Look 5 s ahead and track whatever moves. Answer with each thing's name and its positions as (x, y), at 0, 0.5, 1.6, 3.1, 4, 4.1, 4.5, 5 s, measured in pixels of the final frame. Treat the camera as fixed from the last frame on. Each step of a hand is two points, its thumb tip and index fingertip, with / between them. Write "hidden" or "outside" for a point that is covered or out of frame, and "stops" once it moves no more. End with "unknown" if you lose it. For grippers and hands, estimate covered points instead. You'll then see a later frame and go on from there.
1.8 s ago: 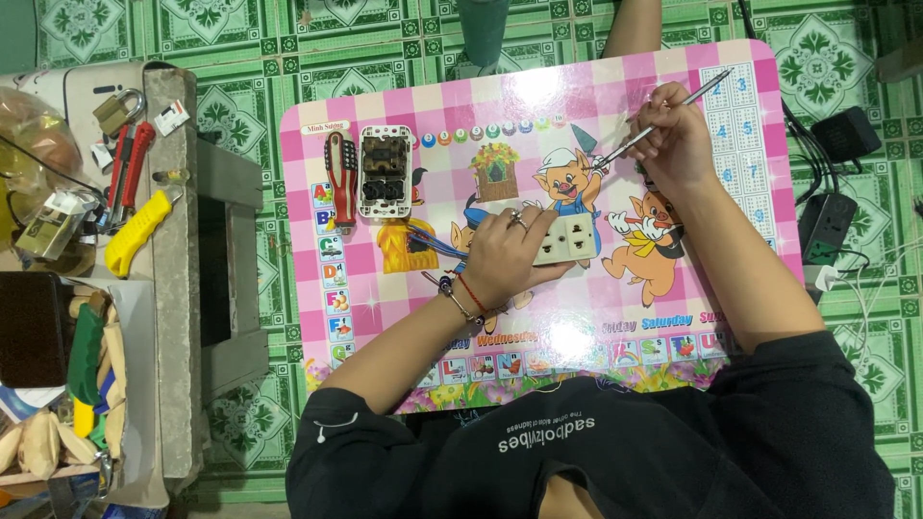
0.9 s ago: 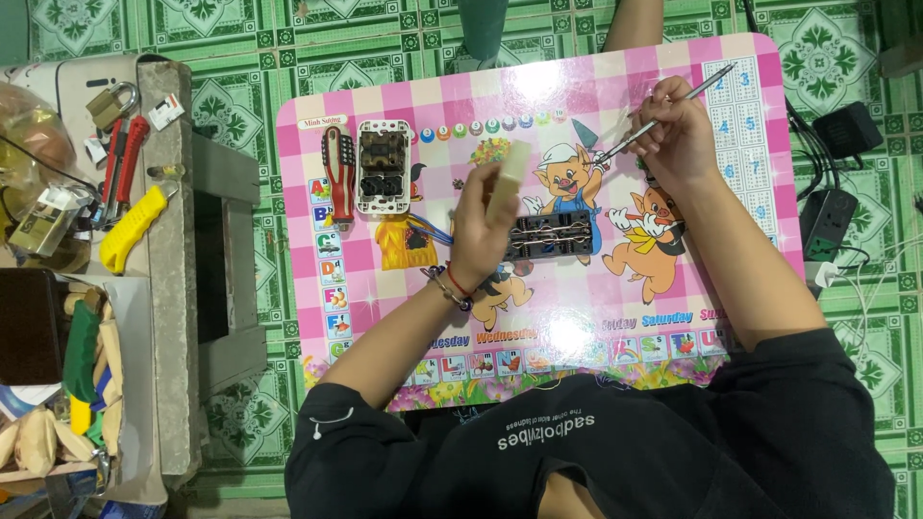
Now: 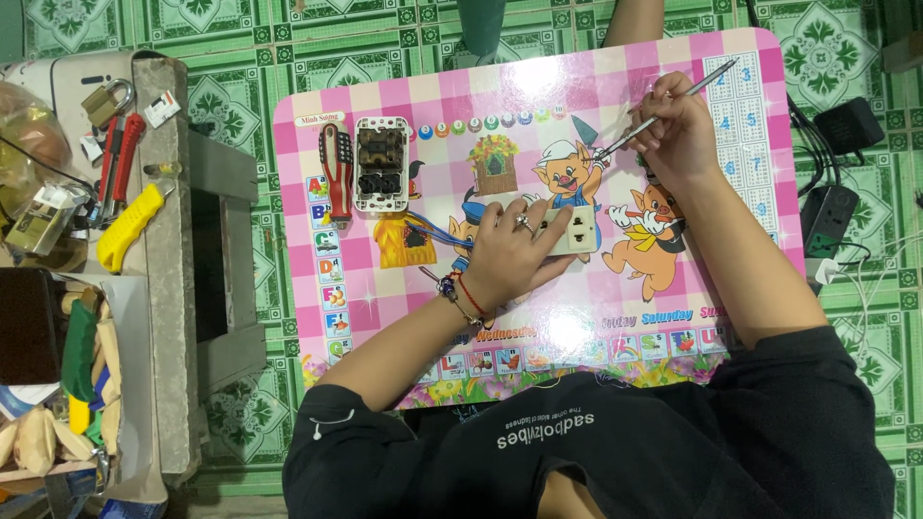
thin metal screwdriver: (665, 111) (664, 110) (668, 109) (618, 146) (616, 148) stops
right hand: (652, 110)/(658, 100) (653, 113)/(658, 101) (650, 116)/(656, 103) (606, 159)/(581, 123) (603, 161)/(584, 133) (604, 160)/(585, 132) (602, 159)/(584, 133) (599, 163)/(578, 138)

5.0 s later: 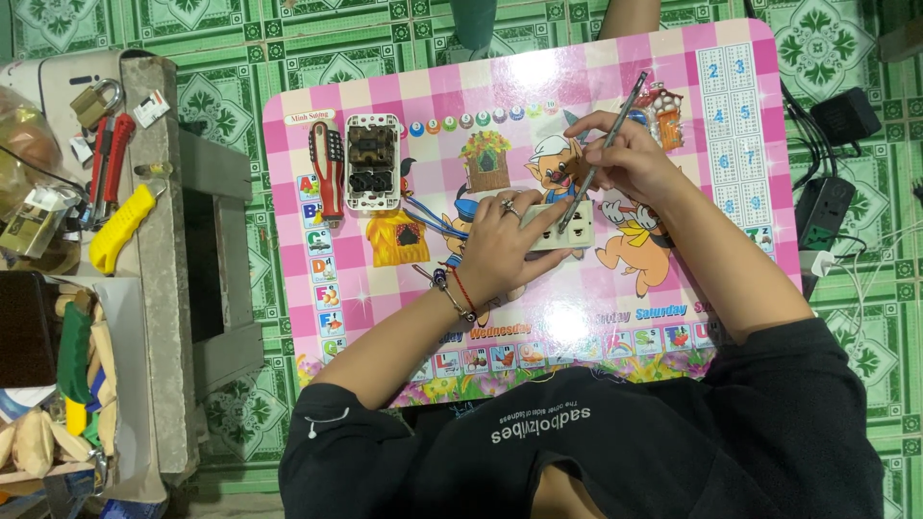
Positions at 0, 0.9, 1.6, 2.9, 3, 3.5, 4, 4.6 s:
thin metal screwdriver: (606, 148) (604, 143) (601, 145) (583, 153) (584, 152) (653, 123) (619, 175) (603, 202)
left hand: (569, 248)/(570, 201) (570, 250)/(568, 225) (566, 247)/(565, 231) (565, 246)/(564, 228) (565, 247)/(564, 228) (567, 245)/(561, 216) stops
right hand: (593, 158)/(571, 133) (589, 153)/(571, 130) (585, 156)/(566, 133) (570, 171)/(556, 169) (573, 164)/(559, 167) (644, 126)/(628, 140) (584, 189)/(591, 195) (561, 205)/(581, 217)

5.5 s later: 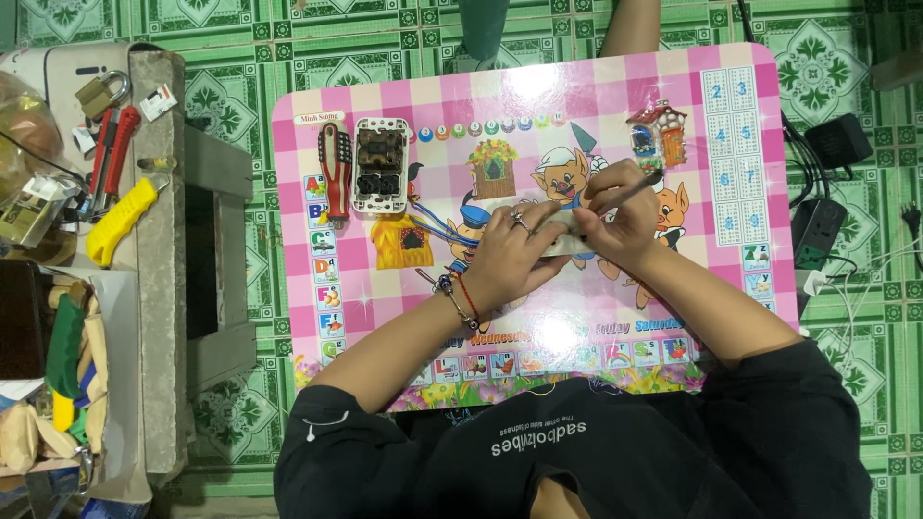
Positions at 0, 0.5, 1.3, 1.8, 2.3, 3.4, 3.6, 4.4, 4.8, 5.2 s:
thin metal screwdriver: (617, 200) (616, 202) (617, 197) (609, 194) (622, 194) (610, 212) (609, 221) (599, 198) (604, 211) (609, 220)
right hand: (578, 207)/(586, 208) (585, 210)/(589, 208) (594, 206)/(595, 202) (584, 209)/(585, 206) (592, 210)/(589, 209) (574, 211)/(584, 223) (571, 205)/(598, 233) (559, 204)/(605, 231) (569, 218)/(604, 228) (580, 232)/(591, 228)

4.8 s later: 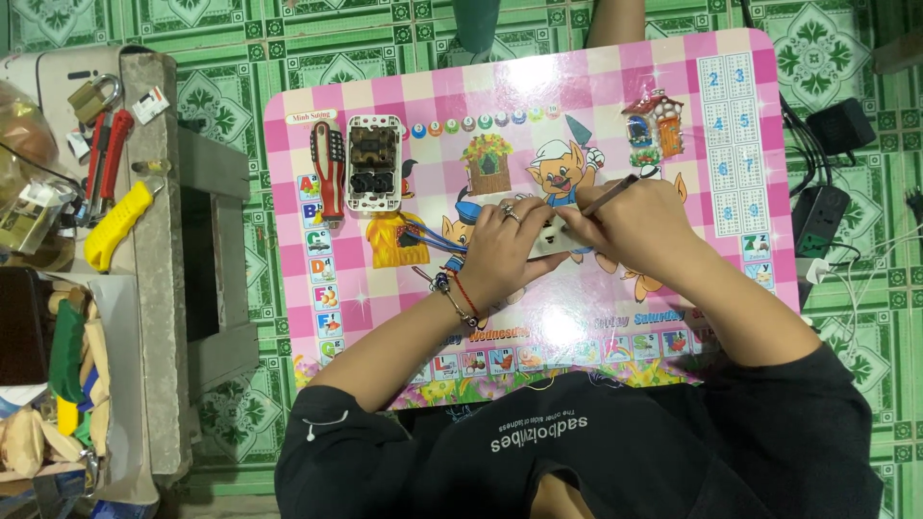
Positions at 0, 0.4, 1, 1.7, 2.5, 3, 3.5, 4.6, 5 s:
thin metal screwdriver: (600, 203) (605, 213) (611, 209) (632, 197) (618, 212) (602, 211) stops
right hand: (564, 211)/(600, 221) (575, 225)/(586, 220) (574, 216)/(590, 201) (611, 203)/(628, 193) (600, 224)/(624, 201) (619, 198)/(633, 182) (617, 197)/(615, 170) (610, 206)/(630, 185) (611, 206)/(631, 182)

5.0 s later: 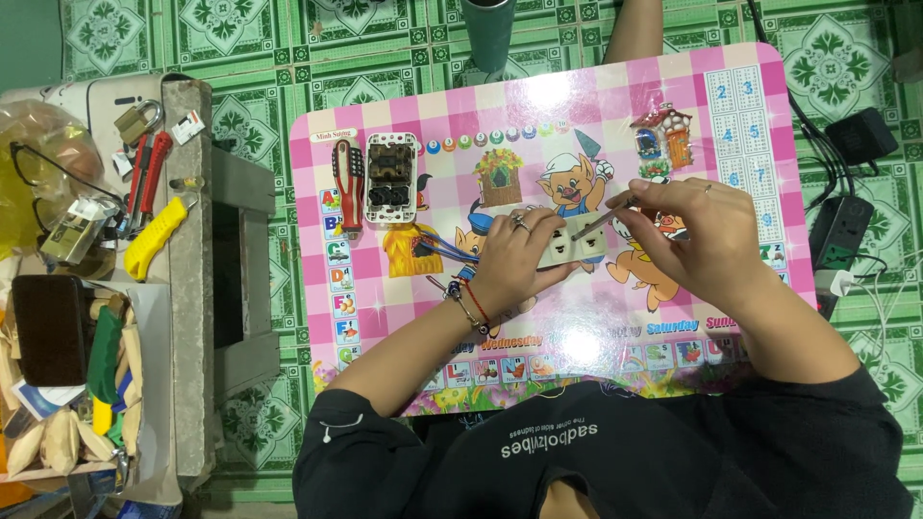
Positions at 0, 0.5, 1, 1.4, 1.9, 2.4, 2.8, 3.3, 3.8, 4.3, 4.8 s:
right hand: (623, 213)/(642, 189) (623, 212)/(643, 190) (623, 212)/(643, 190) (625, 213)/(645, 192) (625, 214)/(644, 192) (624, 213)/(617, 201) (630, 204)/(633, 195) (631, 207)/(635, 203) (632, 218)/(633, 217) (628, 218)/(624, 213) (630, 216)/(625, 213)

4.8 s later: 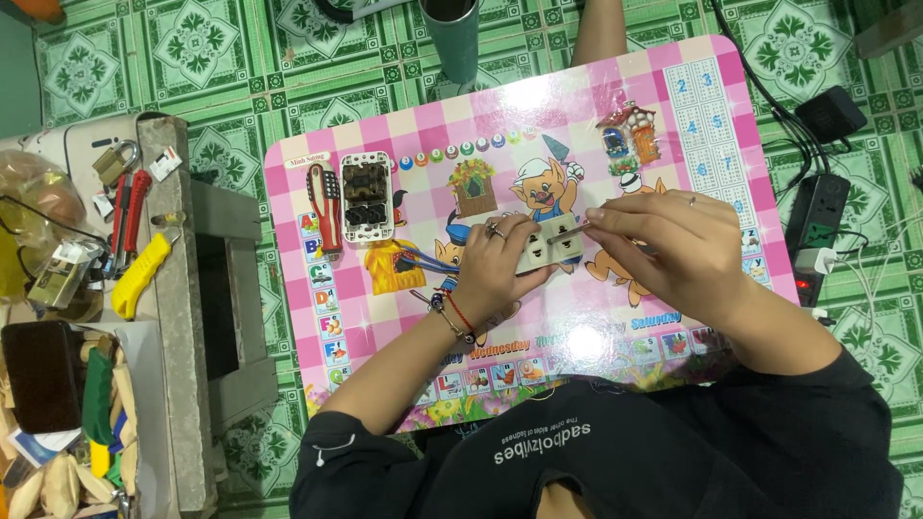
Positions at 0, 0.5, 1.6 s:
right hand: (592, 221)/(586, 219) (592, 222)/(585, 218) (610, 200)/(600, 194)

